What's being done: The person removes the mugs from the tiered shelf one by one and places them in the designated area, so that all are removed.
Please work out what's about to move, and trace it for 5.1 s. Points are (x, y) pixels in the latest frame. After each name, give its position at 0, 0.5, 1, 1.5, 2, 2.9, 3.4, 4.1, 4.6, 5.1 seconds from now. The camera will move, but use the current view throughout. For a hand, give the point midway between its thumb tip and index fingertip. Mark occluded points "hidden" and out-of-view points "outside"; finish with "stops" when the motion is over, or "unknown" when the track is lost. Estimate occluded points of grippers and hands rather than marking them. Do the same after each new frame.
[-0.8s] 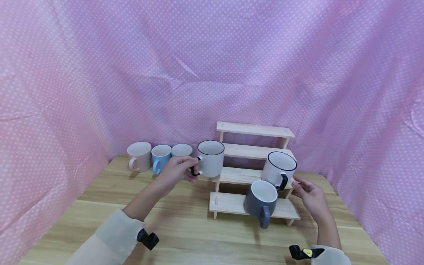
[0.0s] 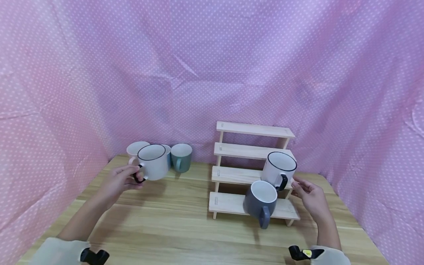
white mug with black rim and handle: (153, 162) (132, 174) (121, 180) (120, 181) (122, 185) stops
left hand: (136, 172) (114, 185) (102, 191) (102, 194) (98, 189) (154, 153) (190, 152) (239, 167) (267, 178) (284, 185)

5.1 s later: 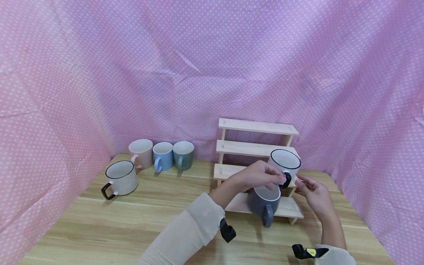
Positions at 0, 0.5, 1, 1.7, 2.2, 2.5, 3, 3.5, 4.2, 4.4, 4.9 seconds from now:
white mug with black rim and handle: (284, 166) (284, 166) (284, 165) (289, 165) (288, 158) (284, 153) (259, 145) (225, 137) (184, 144) (176, 151) (162, 166)
left hand: (286, 182) (292, 184) (295, 177) (294, 174) (293, 168) (287, 162) (258, 154) (219, 147) (174, 154) (165, 161) (149, 177)

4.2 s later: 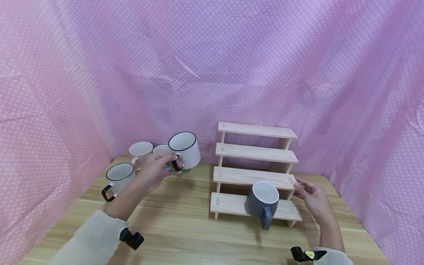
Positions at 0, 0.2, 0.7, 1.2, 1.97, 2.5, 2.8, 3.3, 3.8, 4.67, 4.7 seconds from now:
white mug with black rim and handle: (185, 150) (177, 157) (163, 173) (154, 189) (149, 183) stops
left hand: (175, 161) (166, 168) (150, 184) (142, 198) (138, 194) (138, 192) (139, 191) (138, 192) (144, 175) (210, 188) (213, 189)

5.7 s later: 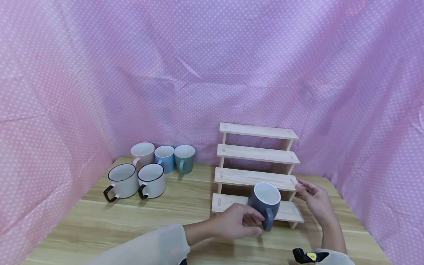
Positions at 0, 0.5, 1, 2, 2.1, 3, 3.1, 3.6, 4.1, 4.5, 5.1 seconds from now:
dark gray mug: (264, 202) (264, 202) (264, 201) (255, 196) (251, 190) (208, 165) (203, 164) (189, 170) (182, 179) (180, 182) (177, 182)
left hand: (262, 230) (271, 236) (268, 224) (244, 209) (239, 203) (196, 178) (192, 177) (180, 183) (174, 191) (173, 193) (170, 193)

